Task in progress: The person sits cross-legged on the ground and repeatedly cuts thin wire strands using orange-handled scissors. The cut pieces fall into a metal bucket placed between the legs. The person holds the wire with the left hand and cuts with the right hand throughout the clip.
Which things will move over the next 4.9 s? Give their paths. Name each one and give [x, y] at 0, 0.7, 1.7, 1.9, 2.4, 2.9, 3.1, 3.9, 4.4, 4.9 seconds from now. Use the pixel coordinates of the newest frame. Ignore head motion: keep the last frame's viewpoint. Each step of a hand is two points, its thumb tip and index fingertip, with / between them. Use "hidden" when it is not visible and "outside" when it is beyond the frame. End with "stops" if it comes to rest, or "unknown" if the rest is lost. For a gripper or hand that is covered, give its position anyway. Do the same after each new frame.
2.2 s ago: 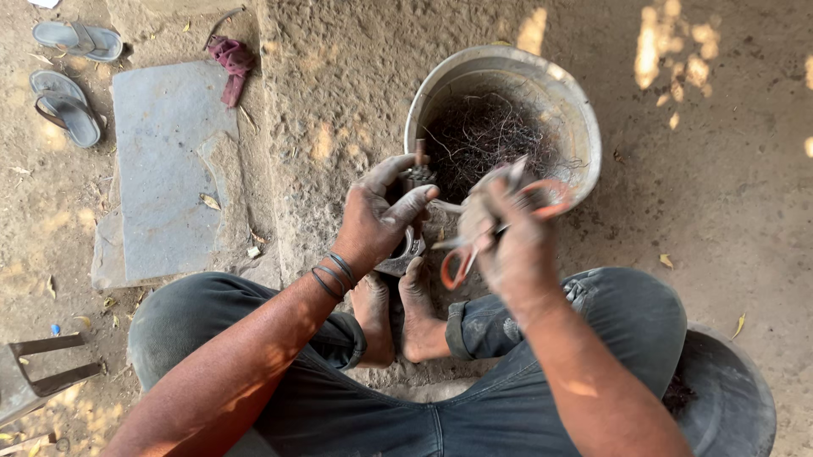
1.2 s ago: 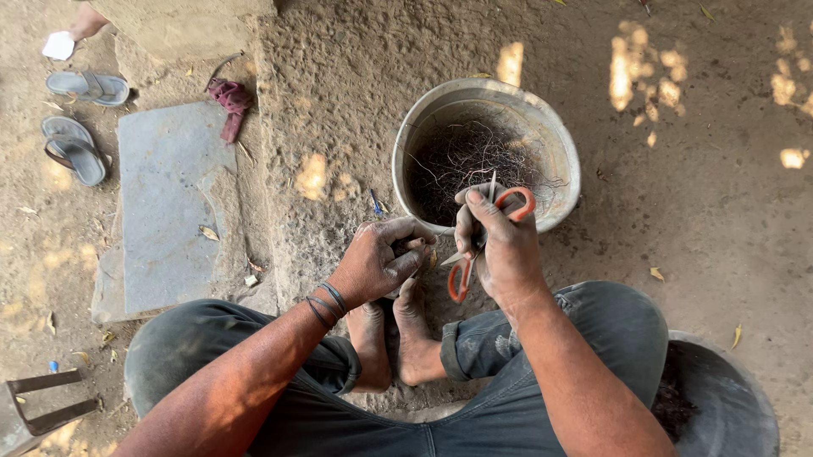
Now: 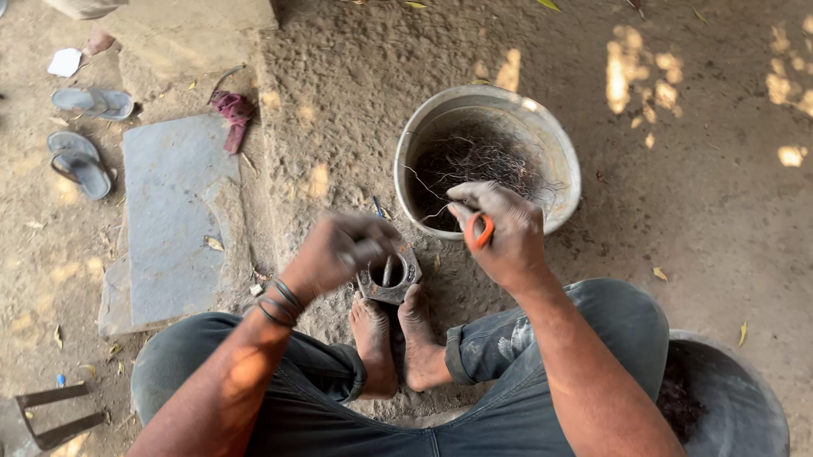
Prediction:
orange-handled scissors: [480, 228] [475, 230] [504, 221] [503, 180] [467, 271] [475, 208] [469, 219] [571, 203] [495, 246] [497, 234]
small wire-wound motor armature: [371, 248] [399, 253] [362, 220] [353, 228] [351, 218] [352, 229] [357, 226] [393, 212] [401, 217] [405, 225]
left hand: [378, 245]/[395, 241] [404, 257]/[416, 241] [382, 206]/[396, 181] [371, 210]/[384, 193] [368, 207]/[378, 191] [369, 221]/[375, 201] [374, 215]/[381, 202] [395, 235]/[401, 183] [411, 234]/[405, 201] [425, 250]/[423, 198]
right hand: [451, 210]/[455, 195] [433, 217]/[435, 201] [469, 196]/[477, 190] [476, 166]/[501, 139] [410, 282]/[437, 274] [426, 179]/[449, 184] [432, 213]/[443, 207] [502, 188]/[487, 193] [449, 224]/[439, 212] [459, 221]/[458, 217]

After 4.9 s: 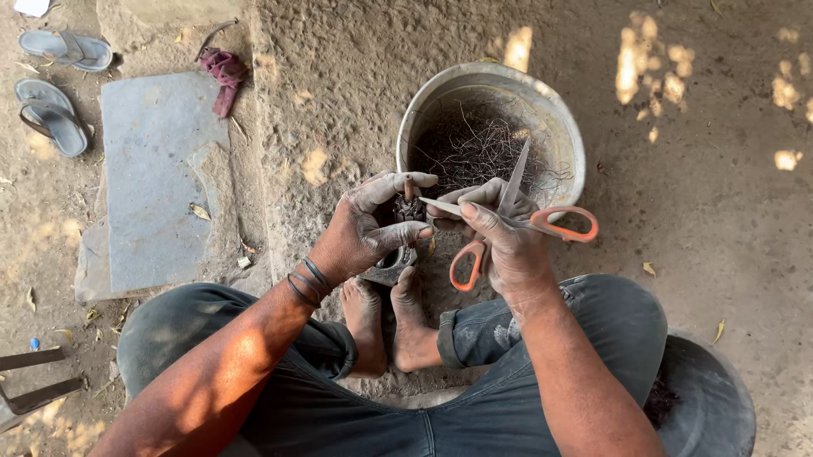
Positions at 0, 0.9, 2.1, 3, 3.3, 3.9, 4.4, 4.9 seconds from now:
orange-handled scissors: [506, 223] [500, 223] [480, 228] [495, 213] [511, 217] [510, 221] [469, 206] [460, 203]
left hand: [429, 235]/[430, 181] [424, 234]/[424, 182] [417, 250]/[421, 202] [424, 239]/[417, 201] [410, 228]/[413, 190] [418, 233]/[418, 187] [426, 244]/[415, 198] [424, 244]/[419, 193]
right hand: [467, 208]/[466, 203] [468, 208]/[469, 200] [452, 210]/[452, 208] [486, 177]/[470, 187] [493, 186]/[481, 192] [476, 196]/[470, 195] [441, 207]/[443, 214] [425, 218]/[434, 211]

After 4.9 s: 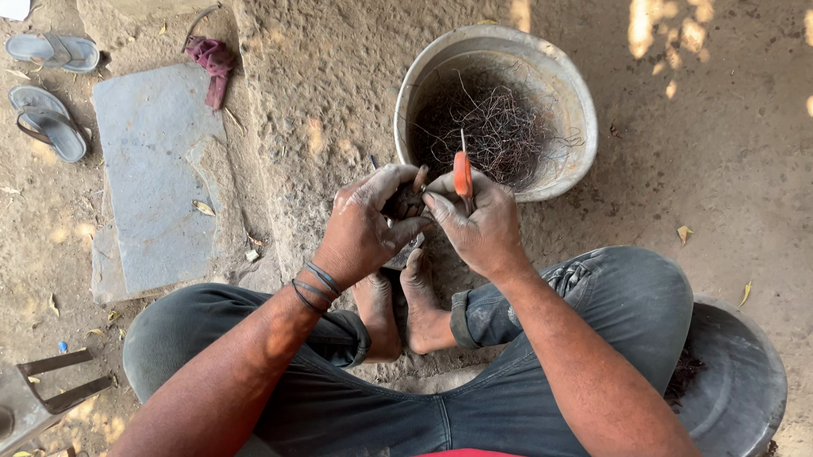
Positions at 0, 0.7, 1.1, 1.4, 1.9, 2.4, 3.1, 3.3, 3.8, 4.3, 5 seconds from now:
orange-handled scissors: [464, 182] [561, 183] [518, 196] [525, 195] [510, 191] [492, 194] [520, 187] [516, 185] [504, 185] [516, 180] [438, 203]
small wire-wound motor armature: [408, 203] [405, 199] [408, 193] [416, 197] [415, 205] [416, 204] [424, 208] [422, 205] [423, 211] [411, 195] [397, 184]
left hand: [428, 227]/[418, 174] [427, 218]/[417, 164] [415, 214]/[424, 166] [428, 220]/[426, 169] [429, 229]/[428, 172] [426, 229]/[433, 171] [419, 201]/[435, 171] [418, 200]/[435, 167] [416, 205]/[435, 177] [404, 182]/[418, 164] [390, 165]/[401, 155]
right hand: [428, 200]/[436, 191] [512, 152]/[488, 165] [463, 192]/[455, 185] [470, 190]/[465, 183] [457, 191]/[459, 192] [451, 191]/[445, 193] [483, 164]/[465, 190] [484, 164]/[463, 187] [469, 170]/[453, 193] [464, 177]/[459, 206] [411, 226]/[429, 242]

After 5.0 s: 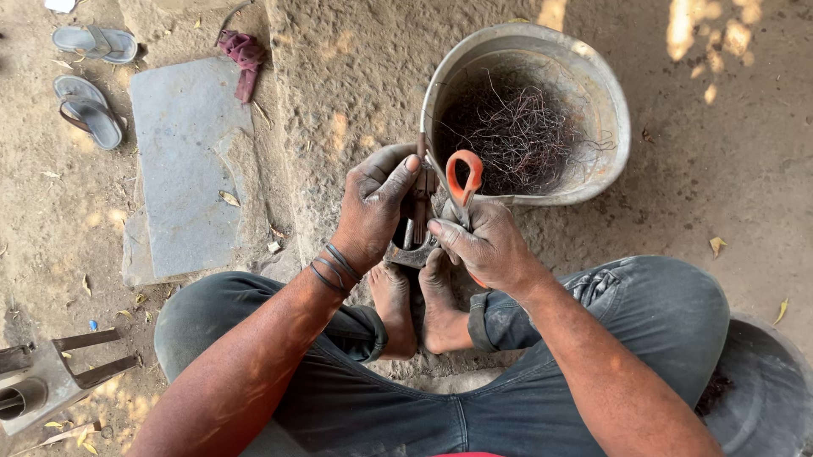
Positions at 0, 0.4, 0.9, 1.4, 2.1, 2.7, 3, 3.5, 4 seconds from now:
orange-handled scissors: [462, 203] [460, 204] [472, 200] [521, 212] [565, 222] [583, 189] [587, 197] [518, 213] [515, 202]
small wire-wound motor armature: [422, 183] [419, 191] [413, 182] [417, 213] [437, 206] [365, 145] [395, 155] [423, 171] [434, 191]
left hand: [416, 163]/[427, 154] [431, 183]/[432, 155] [398, 161]/[422, 150] [409, 191]/[446, 206] [449, 223]/[447, 187] [354, 122]/[367, 107] [390, 145]/[396, 113] [405, 160]/[428, 136] [423, 171]/[452, 154]
right hand: [434, 225]/[452, 242] [437, 226]/[461, 242] [446, 223]/[469, 243] [480, 230]/[509, 248] [511, 239]/[535, 260] [527, 192]/[551, 224] [621, 186]/[539, 167] [462, 211]/[458, 190] [483, 182]/[475, 200]

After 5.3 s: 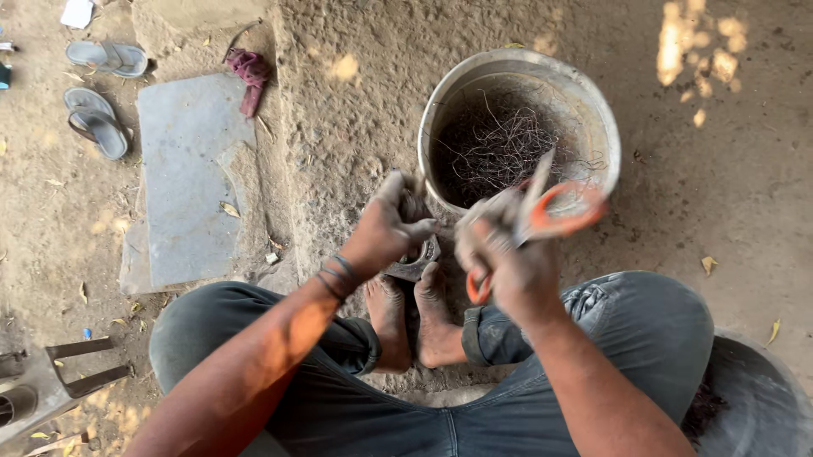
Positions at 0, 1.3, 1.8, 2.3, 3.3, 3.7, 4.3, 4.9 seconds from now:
orange-handled scissors: [523, 231] [524, 211] [532, 221] [494, 243] [596, 211] [595, 215] [630, 195] [532, 213]
small wire-wound motor armature: [409, 208] [432, 218] [424, 212] [414, 203] [426, 222] [402, 198] [393, 190] [402, 210]
left hand: [438, 225]/[428, 194] [430, 211]/[456, 190] [421, 209]/[449, 190] [413, 197]/[432, 181] [453, 251]/[425, 205] [431, 205]/[404, 180] [373, 168]/[400, 176] [400, 181]/[421, 191]
right hand: [478, 219]/[479, 231] [508, 185]/[494, 224] [504, 200]/[496, 240] [469, 219]/[463, 256] [582, 178]/[563, 218] [568, 186]/[549, 230] [613, 162]/[595, 211] [525, 178]/[499, 212]

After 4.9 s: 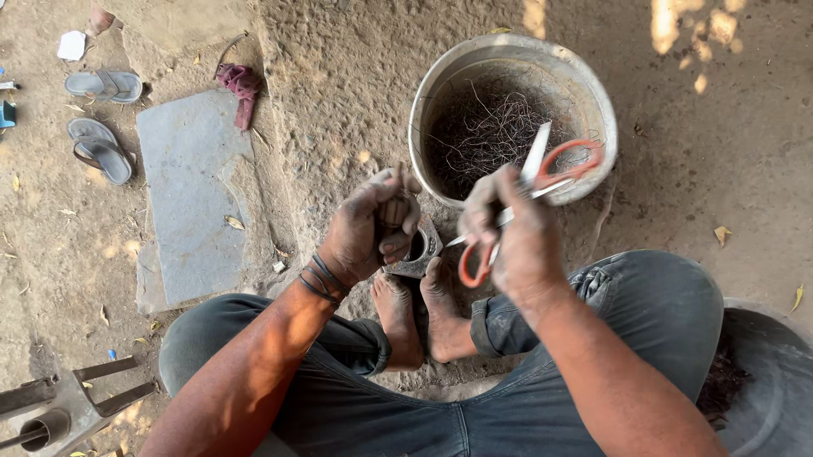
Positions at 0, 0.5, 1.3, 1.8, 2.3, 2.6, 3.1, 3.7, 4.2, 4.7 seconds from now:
orange-handled scissors: [523, 201] [541, 202] [469, 277] [628, 224] [532, 169] [469, 206] [578, 181] [441, 244] [476, 219] [555, 138]
small wire-wound motor armature: [395, 209] [401, 196] [324, 152] [349, 153] [322, 165] [419, 202] [432, 229] [380, 218] [411, 223] [370, 186]
left hand: [390, 180]/[412, 188] [410, 178]/[403, 181] [297, 114]/[320, 135] [338, 108]/[356, 136] [347, 144]/[340, 162] [444, 215]/[443, 170] [458, 242]/[458, 233] [394, 194]/[413, 187] [443, 234]/[461, 186] [400, 189]/[396, 186]
right hand: [512, 166]/[490, 203] [522, 175]/[506, 221] [426, 267]/[442, 288] [574, 199]/[587, 238] [523, 180]/[539, 173] [478, 231]/[485, 216] [529, 166]/[545, 162] [409, 236]/[406, 235] [444, 213]/[437, 184] [521, 148]/[547, 114]

